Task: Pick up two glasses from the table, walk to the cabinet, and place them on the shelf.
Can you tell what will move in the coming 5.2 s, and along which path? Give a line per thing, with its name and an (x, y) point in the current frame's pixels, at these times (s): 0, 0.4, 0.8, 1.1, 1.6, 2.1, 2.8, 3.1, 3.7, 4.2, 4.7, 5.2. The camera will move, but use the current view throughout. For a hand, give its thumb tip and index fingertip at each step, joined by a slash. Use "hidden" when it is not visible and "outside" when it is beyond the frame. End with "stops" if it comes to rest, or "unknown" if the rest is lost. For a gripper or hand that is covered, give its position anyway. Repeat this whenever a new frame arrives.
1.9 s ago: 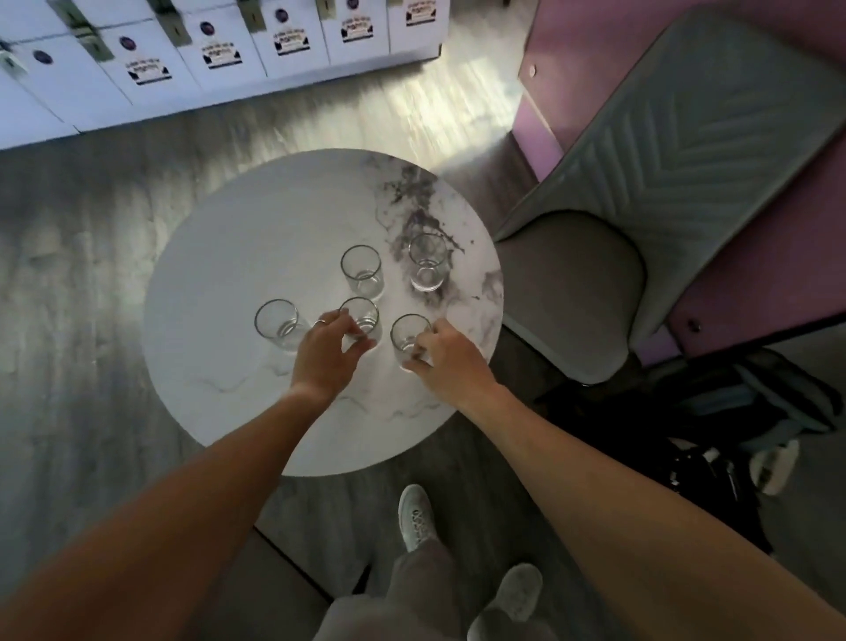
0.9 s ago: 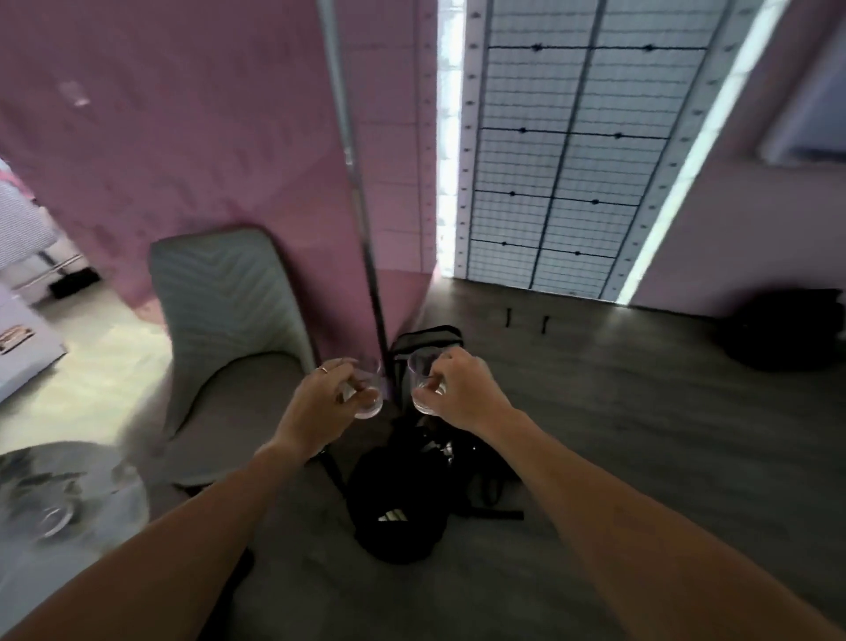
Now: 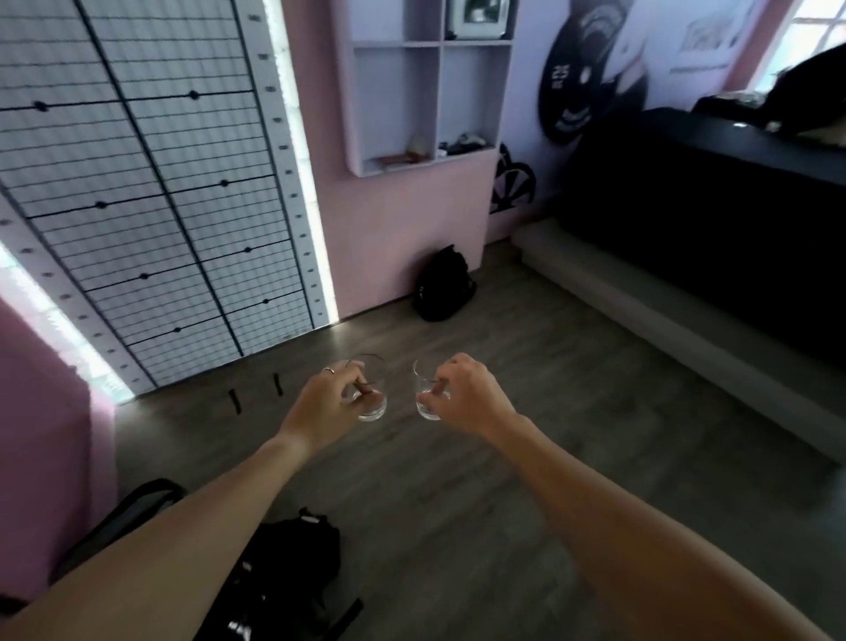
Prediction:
clear drinking glass: (369, 387) (411, 320) (447, 274) (474, 246) (478, 221) (459, 179) (457, 150) (453, 129) (423, 46) (396, 10) (376, 12) (368, 19)
clear drinking glass: (430, 389) (462, 328) (492, 274) (514, 240) (514, 218) (487, 179) (481, 143) (477, 122) (446, 47) (419, 11) (398, 10) (391, 17)
left hand: (383, 396)/(366, 397) (420, 331)/(408, 328) (453, 283)/(442, 280) (478, 257)/(468, 256) (481, 230)/(475, 227) (461, 191)/(460, 185) (458, 158)/(454, 157) (454, 138)/(451, 137) (427, 51)/(420, 51) (401, 14)/(394, 13) (381, 11)/(377, 11) (372, 17)/(368, 18)
right hand: (423, 394)/(441, 395) (454, 334)/(469, 337) (485, 280)/(496, 283) (506, 250)/(513, 253) (506, 225)/(513, 228) (481, 187)/(488, 190) (475, 150)/(480, 151) (471, 132)/(476, 133) (438, 55)/(443, 55) (409, 17)/(416, 15) (389, 17)/(394, 15) (381, 24)/(387, 23)

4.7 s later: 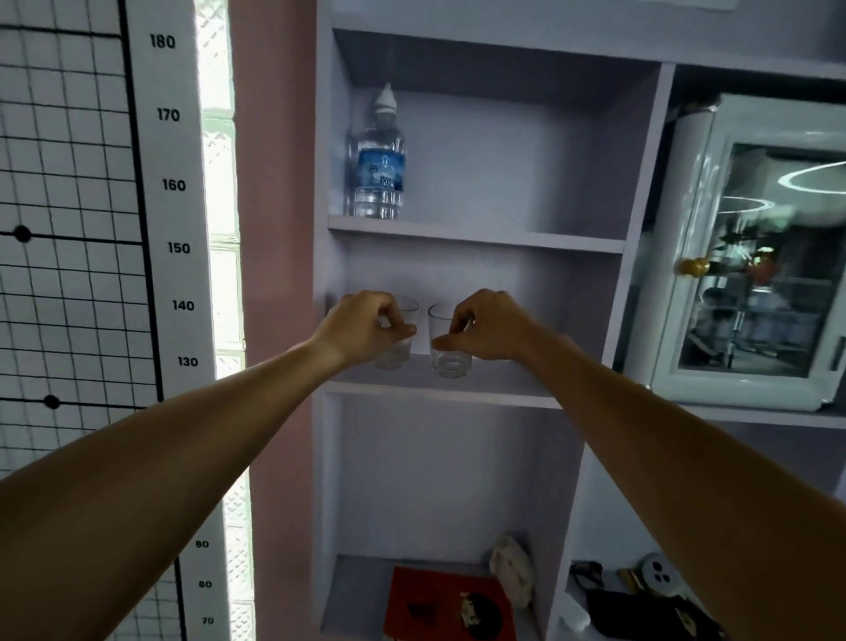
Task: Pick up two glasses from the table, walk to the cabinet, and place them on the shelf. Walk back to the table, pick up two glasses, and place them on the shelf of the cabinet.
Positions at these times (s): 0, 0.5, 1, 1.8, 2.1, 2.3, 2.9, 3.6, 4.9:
clear drinking glass: (394, 333) (391, 337) (390, 337) (372, 331) (367, 329) (367, 329) (370, 317) hidden hidden
clear drinking glass: (451, 341) (444, 345) (433, 338) (409, 331) (404, 331) (405, 331) (405, 318) hidden hidden
left hand: (416, 332)/(397, 333) (409, 333)/(393, 335) (402, 335)/(393, 331) (369, 342)/(374, 346) (368, 342)/(372, 331) (370, 347)/(371, 342) (309, 370)/(299, 369) unknown
right hand: (432, 346)/(452, 344) (426, 350)/(443, 349) (417, 341)/(427, 338) (410, 339)/(413, 306) (407, 338)/(407, 305) (407, 343)/(409, 310) (349, 366)/(348, 364) unknown

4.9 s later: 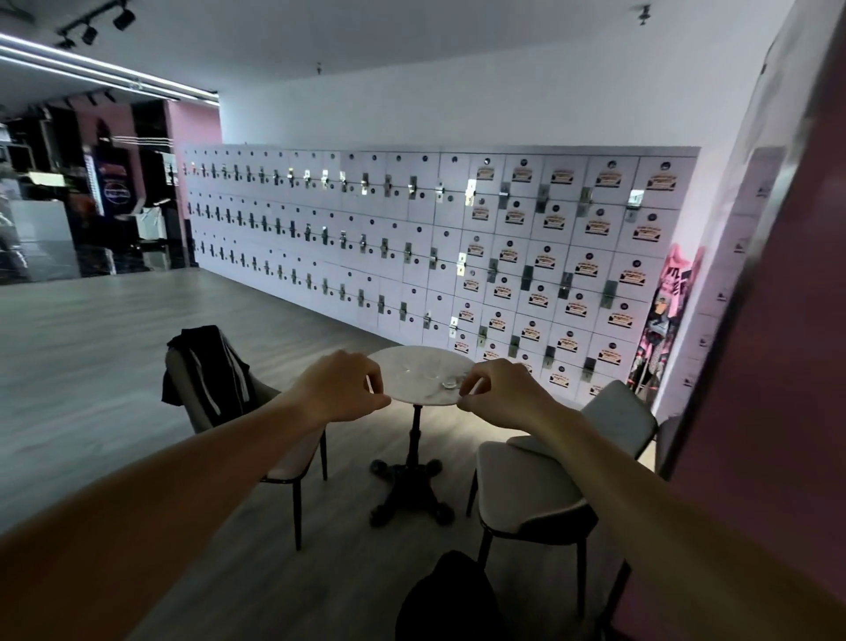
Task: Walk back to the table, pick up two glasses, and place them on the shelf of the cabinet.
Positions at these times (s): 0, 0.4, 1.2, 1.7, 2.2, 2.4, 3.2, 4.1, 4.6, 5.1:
clear drinking glass: hidden (435, 371) (435, 371) (435, 371) (435, 371) (435, 371) (435, 372) (505, 332) (472, 379) (363, 470)
clear drinking glass: (449, 378) (449, 378) (449, 378) (449, 378) (449, 378) (449, 378) (452, 378) (511, 346) (449, 386) (294, 492)
left hand: (389, 397)/(378, 395) (363, 352)/(357, 352) (378, 322)/(373, 322) (409, 323)/(405, 322) (431, 338)/(433, 337) (432, 349)/(434, 346) (434, 369)/(431, 368) (494, 330)/(491, 325) (455, 378)/(464, 374) (348, 468)/(359, 466)
right hand: (456, 402)/(457, 395) (408, 358)/(410, 353) (413, 322)/(416, 320) (437, 321)/(439, 319) (451, 337)/(451, 336) (449, 348)/(450, 349) (445, 371)/(449, 374) (500, 336)/(505, 341) (439, 376)/(432, 382) (301, 469)/(289, 486)

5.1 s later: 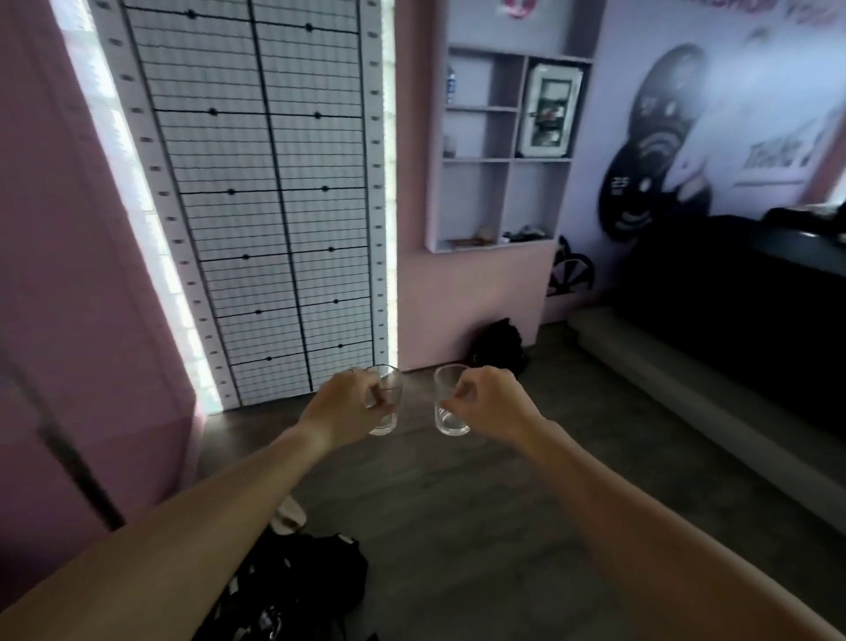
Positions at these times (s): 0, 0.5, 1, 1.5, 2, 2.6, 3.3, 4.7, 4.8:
clear drinking glass: (382, 400) (448, 342) (454, 303) (481, 265) (483, 237) (469, 203) (470, 162) (456, 144) (459, 143)
clear drinking glass: (452, 400) (491, 351) (490, 310) (515, 271) (507, 247) (489, 210) (485, 167) (467, 145) (466, 144)
left hand: (395, 405)/(384, 403) (456, 349)/(447, 345) (460, 311)/(452, 308) (486, 270)/(480, 270) (487, 244)/(481, 244) (472, 208)/(467, 208) (472, 163)/(468, 163) (455, 144)/(452, 147) (461, 142)/(453, 144)
right hand: (443, 401)/(456, 401) (483, 348)/(493, 350) (485, 310)/(491, 312) (511, 270)/(518, 272) (504, 248)/(508, 250) (483, 212)/(489, 212) (480, 168)/(484, 168) (461, 144)/(465, 144) (461, 143)/(465, 144)

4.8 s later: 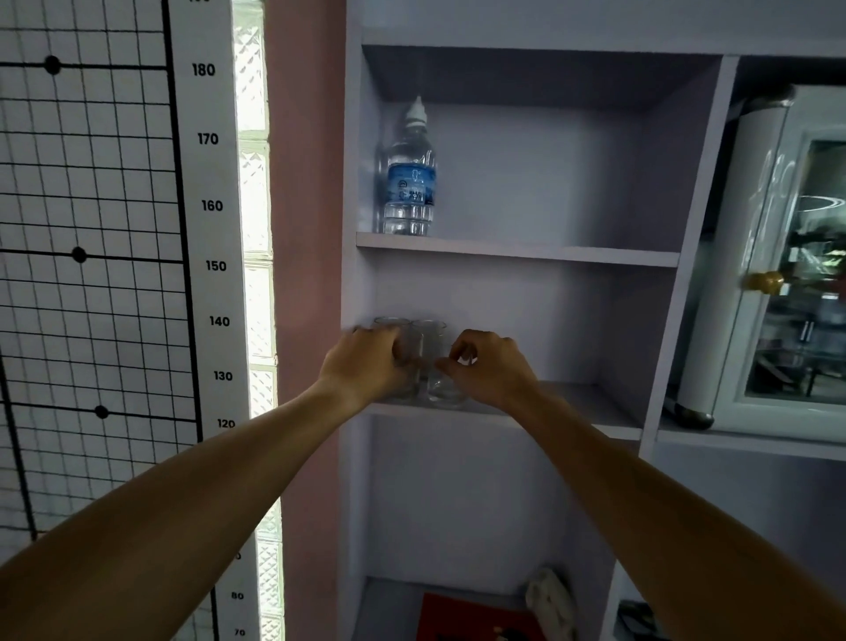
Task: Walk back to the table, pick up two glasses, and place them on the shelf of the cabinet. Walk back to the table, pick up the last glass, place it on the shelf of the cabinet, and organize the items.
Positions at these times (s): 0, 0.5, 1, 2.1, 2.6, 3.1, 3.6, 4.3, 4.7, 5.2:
clear drinking glass: (446, 371) (455, 369) (430, 365) (434, 361) hidden hidden hidden hidden hidden hidden
left hand: (422, 362)/(401, 361) (420, 371)/(400, 326) (391, 363)/(390, 348) (276, 447)/(257, 451) outside unknown
right hand: (437, 360)/(451, 363) (438, 370)/(457, 330) (422, 369)/(444, 329) (345, 429)/(353, 424) outside unknown

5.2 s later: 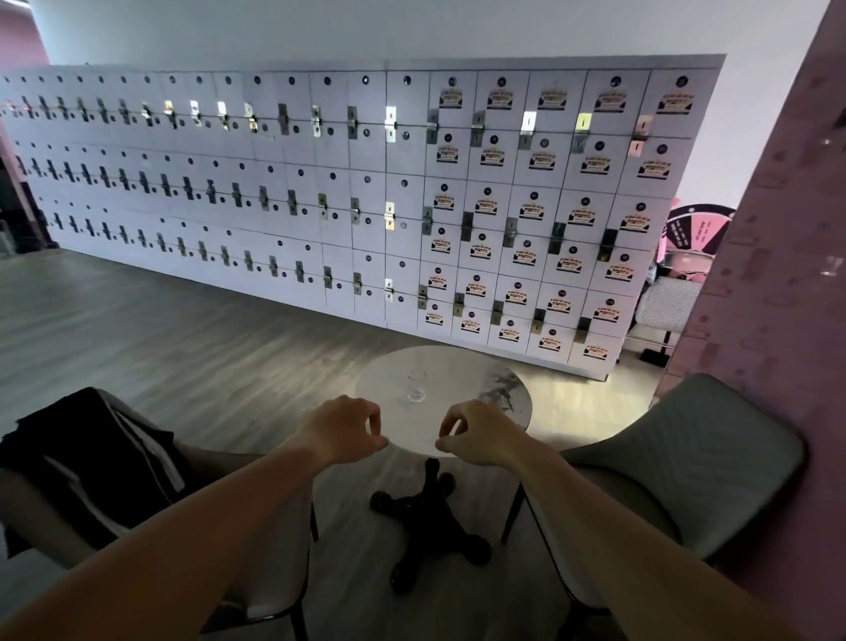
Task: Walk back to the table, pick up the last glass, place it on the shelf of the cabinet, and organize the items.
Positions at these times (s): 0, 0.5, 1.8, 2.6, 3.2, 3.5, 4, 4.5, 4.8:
clear drinking glass: (416, 386) (416, 386) (417, 384) (528, 339) (751, 595) outside hidden hidden hidden
left hand: (388, 440)/(373, 439) (410, 365)/(402, 364) (410, 390)/(410, 383) (525, 347)/(533, 333) (716, 616)/(771, 590) outside unknown
right hand: (434, 446)/(440, 441) (439, 361)/(443, 361) (416, 384)/(418, 384) (525, 331)/(533, 331) (733, 566)/(766, 594) outside unknown

